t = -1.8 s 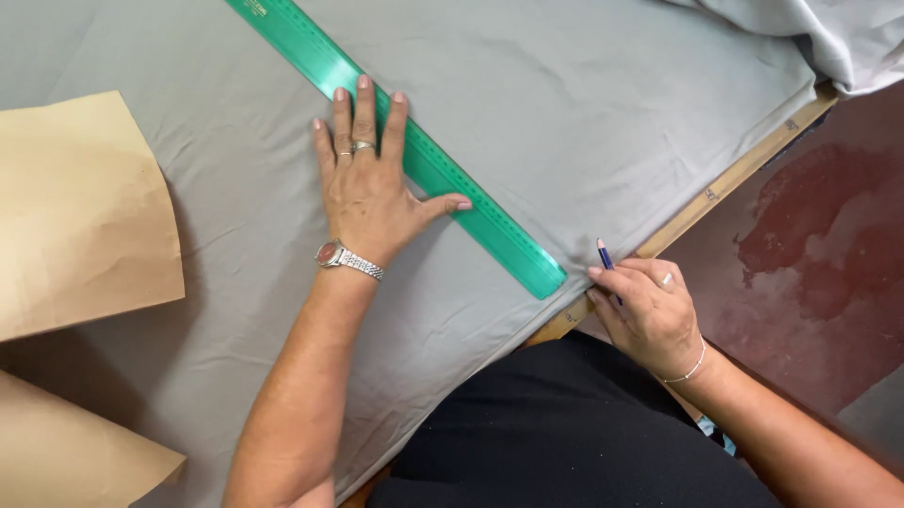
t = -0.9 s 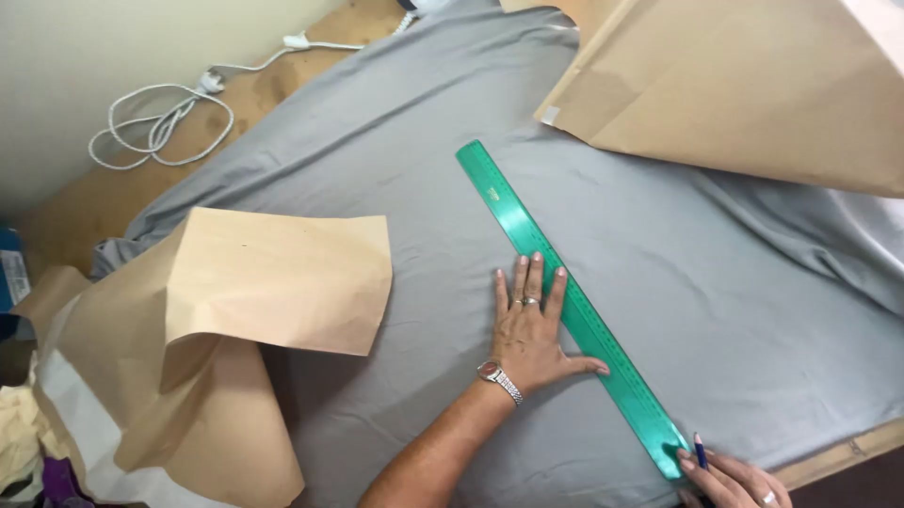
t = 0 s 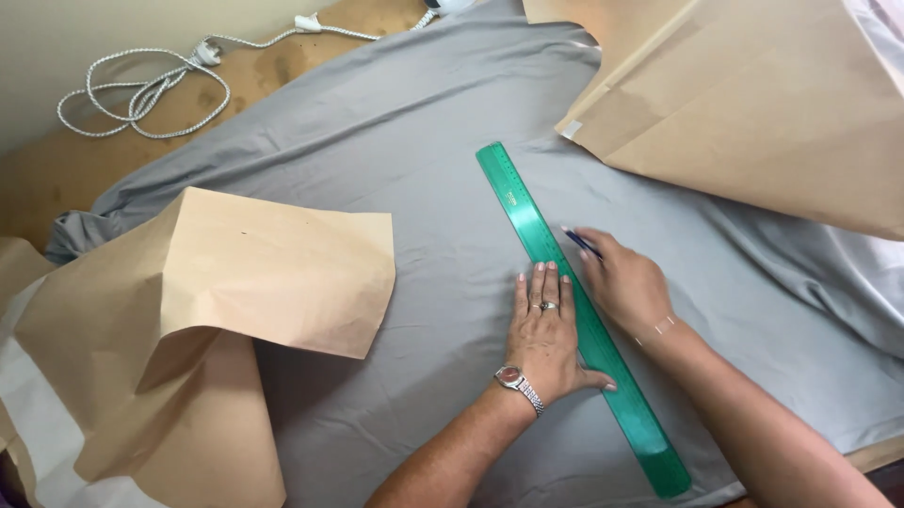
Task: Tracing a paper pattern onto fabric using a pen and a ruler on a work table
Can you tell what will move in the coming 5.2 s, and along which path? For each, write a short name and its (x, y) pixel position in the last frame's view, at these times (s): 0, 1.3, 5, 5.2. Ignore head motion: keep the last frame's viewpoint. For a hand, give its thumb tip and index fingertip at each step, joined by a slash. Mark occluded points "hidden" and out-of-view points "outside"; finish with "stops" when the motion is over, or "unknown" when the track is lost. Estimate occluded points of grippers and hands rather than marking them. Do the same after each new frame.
green plastic ruler: (568, 303) (562, 291) (463, 284) (455, 381)
dark blue marking pencil: (585, 244) outside hidden outside
left hand: (613, 392)/(567, 281) (613, 385)/(562, 276) outside outside
right hand: (585, 257)/(582, 233) outside (587, 495)/(585, 460) outside

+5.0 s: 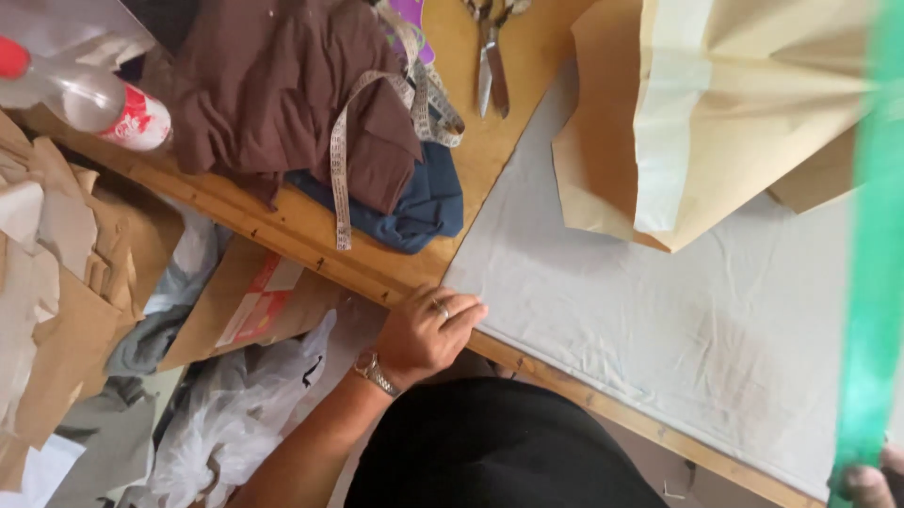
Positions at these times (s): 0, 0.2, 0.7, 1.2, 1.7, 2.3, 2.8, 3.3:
green plastic ruler: (876, 240) (707, 294) (470, 360) (459, 341) (455, 343) (460, 330) (472, 326) (477, 328)
dark blue marking pencil: hidden (778, 479) outside (465, 500) (460, 507) (472, 484) (500, 471) (513, 470)
left hand: (477, 306)/(485, 306) (485, 300)/(489, 299) (475, 243)/(473, 230) (470, 262)/(488, 223) (471, 256)/(489, 219) (469, 259)/(490, 223) (475, 253)/(493, 224) (476, 249)/(496, 220)
right hand: (841, 466)/(843, 443) (764, 496)/(779, 476) outside (437, 504)/(453, 499) outside/(447, 501) (441, 482)/(456, 478) (473, 473)/(482, 465) (489, 473)/(497, 467)

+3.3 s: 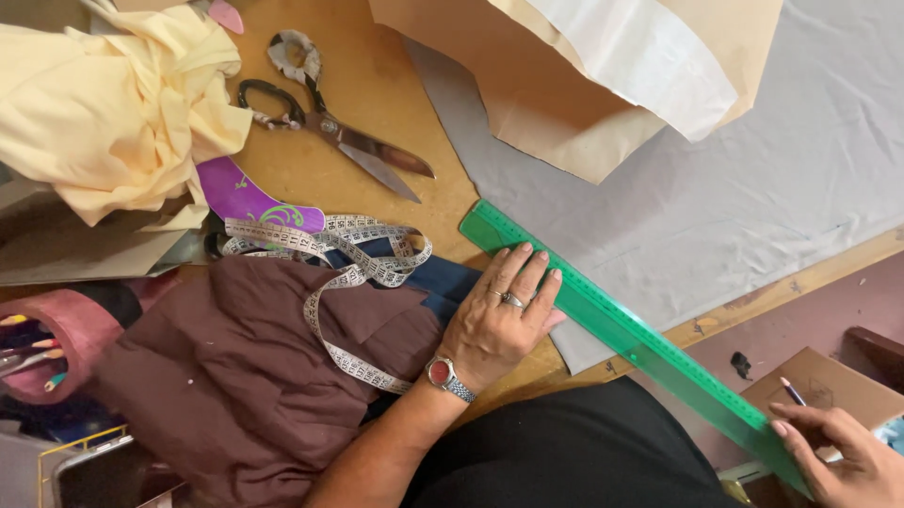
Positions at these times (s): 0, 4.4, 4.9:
green plastic ruler: (636, 343) (674, 317) (674, 317)
left hand: (569, 310)/(556, 274) (559, 124)/(576, 82) (565, 186)/(594, 122)

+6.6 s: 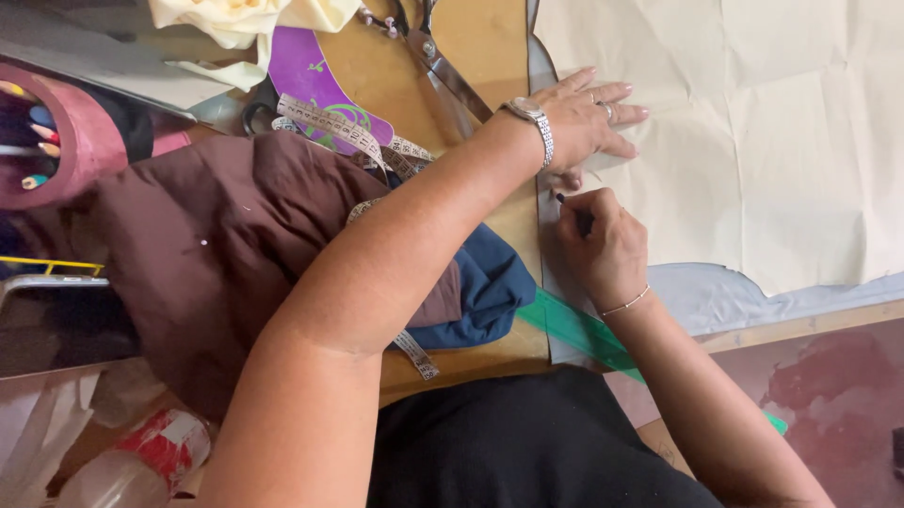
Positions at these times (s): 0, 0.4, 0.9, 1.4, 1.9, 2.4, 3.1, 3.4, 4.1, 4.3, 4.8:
dark blue marking pencil: (576, 213) (591, 253) (612, 278) (579, 226) (576, 230) (656, 298) (699, 76) outside outside outside outside
large paper bodice pattern: (749, 127) (749, 127) (749, 127) (749, 127) (749, 127) (749, 127) (749, 127) (749, 127) (809, 57) (793, 60) (813, 74)
left hand: (569, 195)/(631, 156) (557, 201)/(633, 155) (554, 202)/(631, 156) (556, 203)/(633, 155) (555, 204)/(631, 156) (553, 205)/(630, 157) (618, 110)/(634, 63) (644, 154)/(635, 48) (652, 168)/(657, 50) (672, 168)/(682, 52) (654, 148)/(655, 50)
right hand: (574, 211)/(579, 207) (592, 252)/(595, 250) (600, 274)/(603, 250) (581, 223)/(580, 223) (585, 224)/(578, 232) (658, 313)/(645, 299) (674, 106)/(675, 75) outside outside outside outside

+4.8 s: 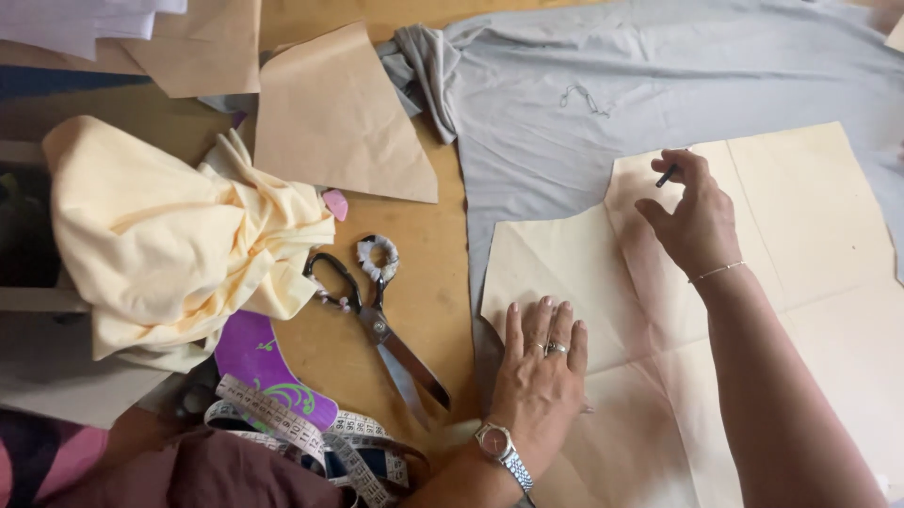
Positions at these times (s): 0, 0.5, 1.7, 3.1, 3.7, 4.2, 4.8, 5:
dark blue marking pencil: (667, 174) (651, 164) (646, 197) (652, 137) (656, 141) (665, 149) (539, 216) (541, 216)
large paper bodice pattern: (713, 339) (713, 339) (713, 339) (696, 328) (712, 319) stops
left hand: (596, 405)/(583, 321) (596, 349)/(565, 263) (613, 300)/(602, 224) (521, 284)/(472, 256) (543, 283)/(545, 260) (564, 332)/(555, 258) (564, 331)/(549, 272) (561, 332)/(553, 266)
right hand: (641, 204)/(665, 158) (619, 199)/(638, 158) (629, 201)/(624, 184) (626, 167)/(631, 146) (633, 170)/(634, 144) (641, 155)/(650, 130) (526, 218)/(522, 207) (527, 217)/(523, 207)

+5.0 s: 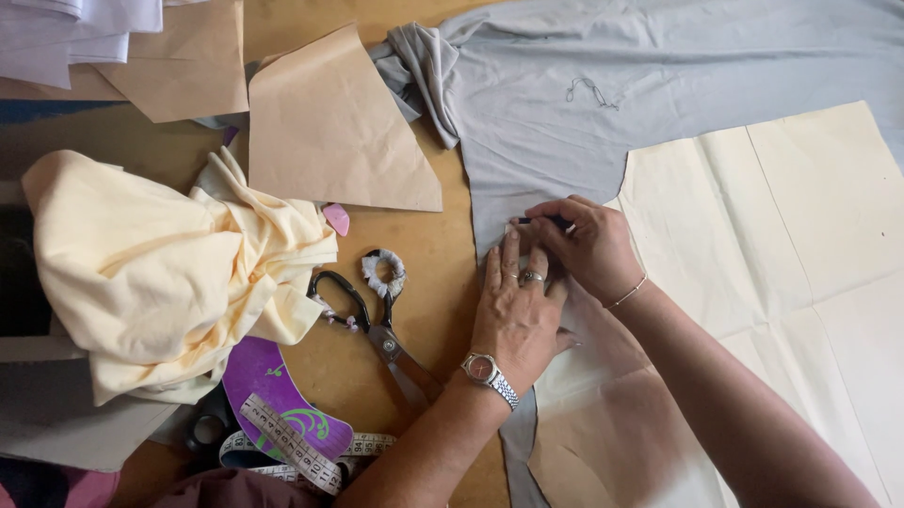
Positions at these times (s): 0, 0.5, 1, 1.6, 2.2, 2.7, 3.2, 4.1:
dark blue marking pencil: (548, 222) (617, 213) (560, 222) (574, 220) (618, 214) (646, 202) (646, 198) (653, 175)
right hand: (534, 223)/(530, 213) (604, 216)/(599, 205) (550, 224)/(542, 213) (562, 221)/(556, 212) (608, 219)/(603, 211) (636, 205)/(632, 196) (638, 200)/(634, 191) (645, 176)/(640, 167)

